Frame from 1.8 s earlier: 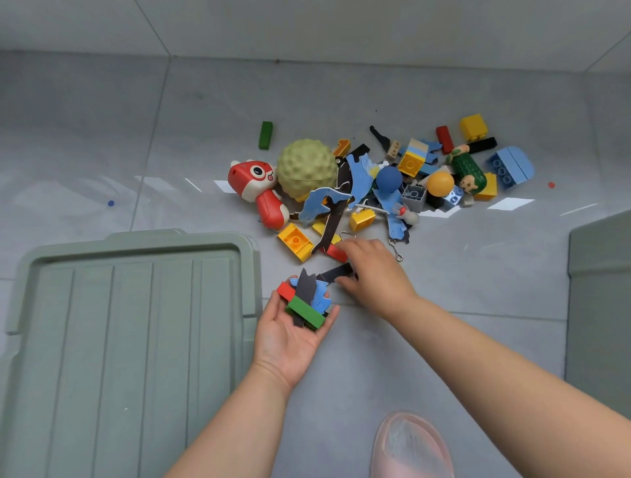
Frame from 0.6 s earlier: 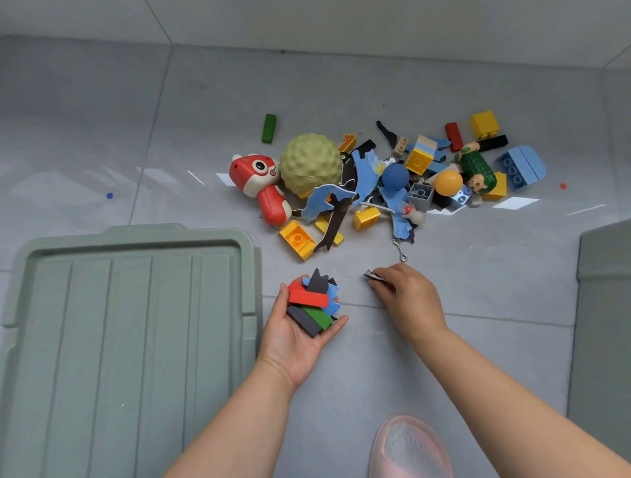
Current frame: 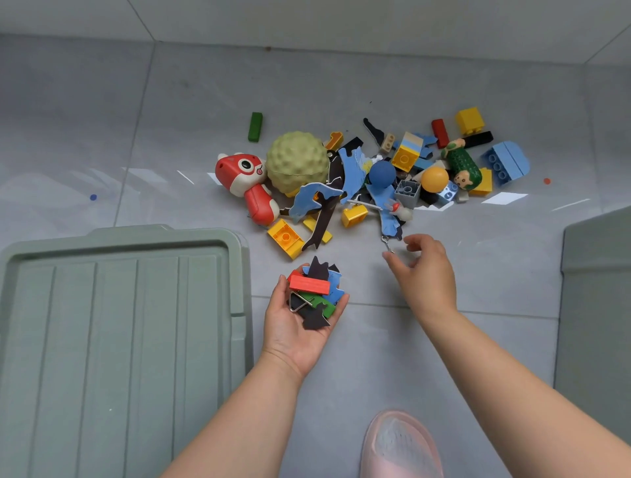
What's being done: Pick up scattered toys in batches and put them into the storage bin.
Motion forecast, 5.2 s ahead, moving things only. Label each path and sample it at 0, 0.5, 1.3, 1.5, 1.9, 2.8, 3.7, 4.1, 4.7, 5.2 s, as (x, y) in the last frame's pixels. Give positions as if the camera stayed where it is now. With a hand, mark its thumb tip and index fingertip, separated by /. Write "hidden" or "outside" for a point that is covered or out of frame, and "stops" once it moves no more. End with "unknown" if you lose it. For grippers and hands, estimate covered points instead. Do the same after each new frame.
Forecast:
bunch of small blocks and puzzle pieces: (319, 291) (315, 283) (367, 286) (499, 334) hidden hidden hidden hidden hidden hidden
red domino block: (310, 285) (308, 277) (365, 259) (498, 284) hidden hidden hidden hidden hidden hidden
dark puzzle piece with metal triangle: (311, 312) (309, 304) (365, 306) (506, 381) hidden hidden hidden hidden hidden hidden
small metal wire puzzle: (386, 244) (324, 278) (357, 281) (523, 356) hidden hidden hidden hidden hidden hidden
yellow building brick: (354, 215) (354, 215) (403, 299) (538, 347) hidden hidden hidden hidden hidden hidden
gray building brick: (408, 192) (408, 192) (408, 192) (408, 192) (408, 192) (408, 192) (379, 246) (341, 272) (339, 281) hidden
orange ball: (435, 178) (435, 178) (435, 178) (435, 178) (435, 178) (435, 178) (407, 234) (376, 249) (324, 273) outside
small gray and red toy: (401, 211) (401, 211) (401, 211) (401, 211) (401, 211) (401, 211) (364, 259) (327, 289) (321, 299) (578, 346)
blue ball: (383, 173) (383, 173) (383, 173) (383, 173) (383, 173) (383, 173) (383, 173) (405, 200) (426, 225) outside
blue and black puzzle pieces: (386, 211) (386, 211) (386, 211) (386, 211) (386, 211) (386, 211) (386, 211) (378, 229) (401, 242) outside
left hand: (290, 272)/(317, 267) (285, 268)/(316, 261) (342, 256)/(380, 253) (477, 277)/(532, 289) unknown
right hand: (388, 250)/(403, 240) (327, 284)/(334, 283) (411, 265)/(397, 261) (577, 312)/(560, 284) unknown

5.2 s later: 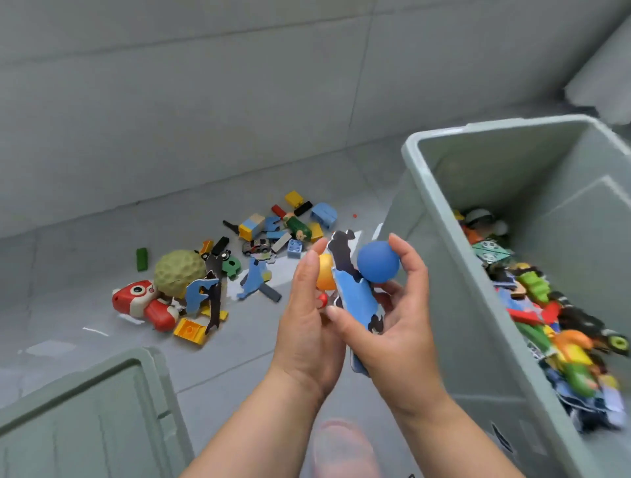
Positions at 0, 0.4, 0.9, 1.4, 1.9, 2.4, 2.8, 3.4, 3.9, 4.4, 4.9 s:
orange ball: (326, 272) (592, 240) (500, 224) hidden hidden hidden hidden hidden hidden hidden hidden
small gray and red toy: (323, 299) outside hidden hidden hidden hidden hidden hidden hidden hidden hidden
blue ball: (379, 261) outside (590, 292) hidden hidden hidden hidden hidden hidden hidden hidden
blue and black puzzle pieces: (353, 291) (611, 268) hidden hidden hidden hidden hidden hidden hidden hidden hidden
light blue animal puzzle piece: (253, 279) (253, 279) (253, 279) (254, 271) (234, 322) (251, 333) (241, 339) (234, 339) (218, 341) (205, 360) (190, 372)
black domino block: hidden hidden hidden hidden hidden (255, 326) (243, 330) (230, 333) (213, 335) (198, 354) (182, 366)
black domino block: (269, 293) (269, 293) (269, 293) (269, 293) (269, 293) (269, 293) (269, 293) (258, 333) (232, 372) (218, 394) (202, 410)
blue dolphin and dark puzzle pieces: (206, 294) (206, 294) (206, 294) (206, 294) (206, 294) (206, 294) (206, 294) (206, 294) (207, 289) (219, 298) (212, 304)
left hand: (320, 251)/(344, 241) (570, 182)/(581, 215) (313, 254)/(349, 244) (175, 354)/(200, 338) (206, 322)/(222, 313) (215, 329)/(230, 320) (232, 325)/(236, 312) (193, 327)/(226, 312) (191, 340)/(209, 318) (174, 362)/(193, 338) (160, 373)/(177, 347)
right hand: (326, 316)/(381, 238) outside (468, 281)/(463, 250) (242, 283)/(266, 256) (238, 303)/(236, 298) (252, 331)/(250, 321) (247, 298)/(240, 285) (240, 328)/(232, 319) (201, 283)/(208, 276) (215, 290)/(233, 276) (202, 311)/(211, 302)

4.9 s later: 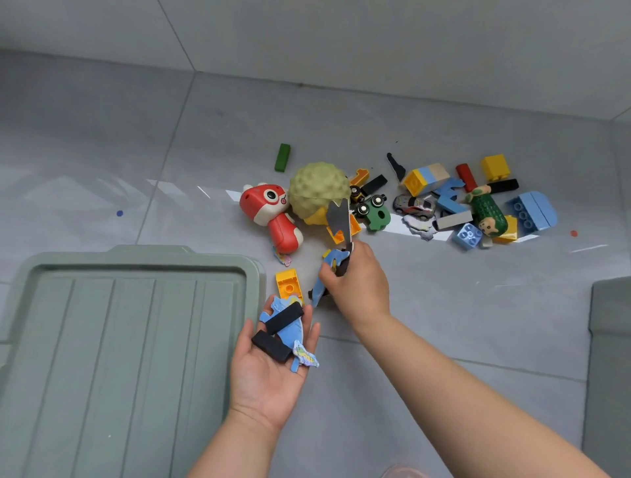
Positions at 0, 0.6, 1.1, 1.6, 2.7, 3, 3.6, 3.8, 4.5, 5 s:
red and white fox toy: (272, 215) (272, 215) (272, 215) (272, 215) (272, 215) (272, 215) (272, 215) (268, 214) (212, 312) (226, 308)
light blue animal puzzle piece: (289, 328) (274, 349) outside hidden hidden hidden hidden hidden hidden hidden
black domino block: (284, 317) (270, 336) (565, 382) hidden hidden hidden hidden hidden hidden hidden
black domino block: (271, 346) (261, 355) (437, 328) outside hidden hidden hidden hidden hidden hidden
blue dolphin and dark puzzle pieces: (336, 256) (342, 259) outside hidden hidden hidden hidden hidden hidden hidden
yellow domino block: hidden (332, 267) outside hidden hidden hidden hidden hidden hidden hidden
long yellow building brick: (289, 285) (289, 285) (289, 285) hidden (299, 290) (293, 293) (257, 325) (237, 330) (239, 319) (250, 311)
long yellow building brick: (344, 230) (344, 230) (344, 230) (344, 230) (344, 230) (353, 245) (264, 297) (240, 303) (232, 305) (243, 302)
tiny colorful puzzle piece: (284, 259) (284, 259) (284, 259) (284, 259) (284, 259) (284, 259) (278, 256) (276, 255) (270, 250) (304, 233)
left hand: (260, 314)/(285, 291) (239, 328)/(267, 308) (546, 356)/(598, 340) unknown
right hand: (324, 261)/(338, 256) (339, 277)/(346, 264) outside unknown

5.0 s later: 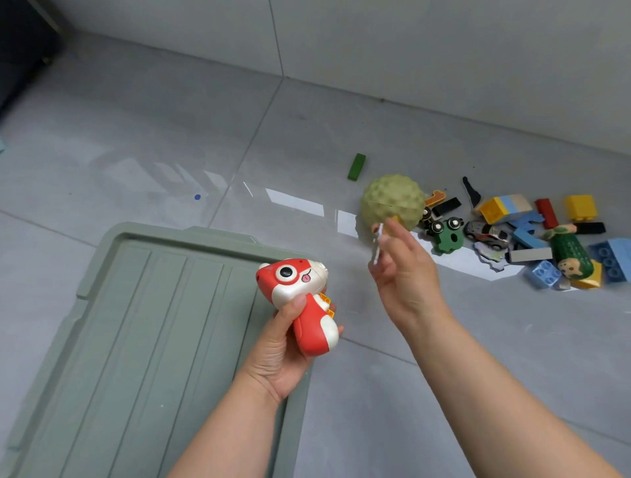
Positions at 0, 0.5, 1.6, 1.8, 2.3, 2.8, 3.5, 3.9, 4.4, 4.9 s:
red and white fox toy: (301, 303) (328, 307) hidden hidden outside outside outside hidden hidden hidden
bumpy green durian toy: (393, 204) (393, 204) hidden hidden outside outside outside hidden hidden hidden
green domino block: (357, 167) (357, 167) (357, 167) (357, 167) (357, 167) (357, 167) (357, 167) (357, 167) (365, 161) (460, 257)
green wooden toy car: (448, 235) (448, 235) (448, 235) (448, 235) (448, 235) (448, 235) (448, 235) (460, 242) (481, 254) (511, 271)
yellow toy truck: (432, 206) (432, 206) (432, 206) (432, 206) (432, 206) (432, 206) (432, 206) (432, 206) (436, 277) (439, 275)
left hand: (312, 309)/(328, 285) (348, 309)/(344, 283) unknown
right hand: (373, 241)/(383, 220) (386, 199)/(403, 169) unknown

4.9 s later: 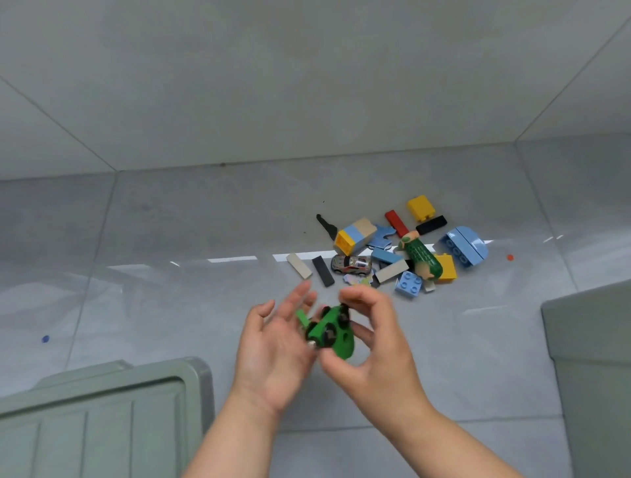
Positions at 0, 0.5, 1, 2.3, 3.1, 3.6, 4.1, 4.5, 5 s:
green wooden toy car: (332, 331) (277, 365) (299, 340) (346, 320) (315, 342) (369, 436) hidden hidden hidden
yellow toy truck: (319, 322) (319, 320) (282, 373) (304, 371) (272, 399) outside hidden hidden hidden
yellow, blue and beige brick stack: (355, 236) (355, 236) (349, 238) (325, 312) (299, 347) (347, 445) hidden hidden hidden
silver toy car: (351, 264) (351, 264) (351, 264) (315, 346) (285, 376) outside hidden hidden hidden
small patterned puzzle piece: (359, 280) (359, 280) (359, 280) (359, 280) (366, 297) (377, 464) hidden hidden hidden
left hand: (282, 300)/(311, 286) (244, 334)/(275, 324) (278, 321)/(296, 306) (281, 314)/(332, 290) (286, 344)/(305, 314) outside/(341, 391) unknown
right hand: (316, 349)/(333, 296) (321, 322)/(316, 304) (345, 249)/(353, 207) (306, 367)/(321, 333) (347, 303)/(361, 268) (356, 461)/(352, 429) unknown

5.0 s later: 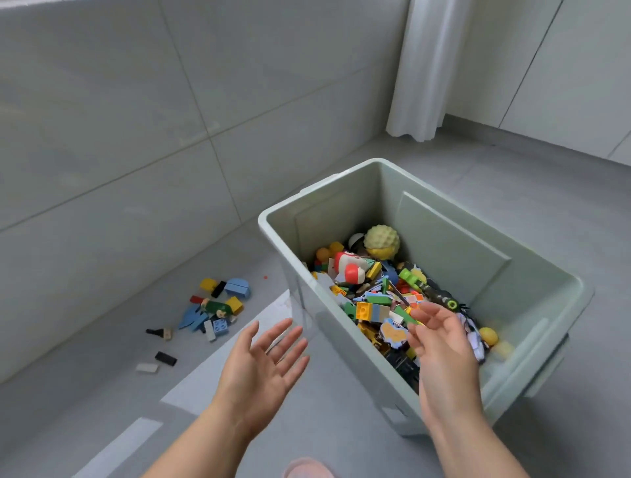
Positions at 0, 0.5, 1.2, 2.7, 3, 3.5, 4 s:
green wooden figure: (217, 307) (217, 307) (208, 308) (189, 384) (191, 375) (192, 371) (196, 362)
light blue square brick: (220, 326) (220, 326) (220, 326) (193, 409) (195, 403) (197, 396) (201, 387)
white domino block: (209, 331) (209, 331) (209, 331) (204, 333) (181, 389) (182, 377) (185, 370)
white domino block: (195, 320) (195, 320) (195, 320) (195, 320) (195, 320) (218, 325) (172, 381)
left hand: (263, 320)/(298, 322) (155, 441)/(173, 427) (185, 375)/(194, 369) (151, 387)/(173, 368) (154, 380)/(176, 361) (167, 371)/(175, 359) (166, 368)/(179, 353)
right hand: (417, 324)/(416, 307) (240, 360)/(236, 350) (208, 316)/(208, 299) (198, 339)/(202, 326) (174, 363)/(180, 349) (224, 329)/(222, 317) (217, 308)/(220, 295)

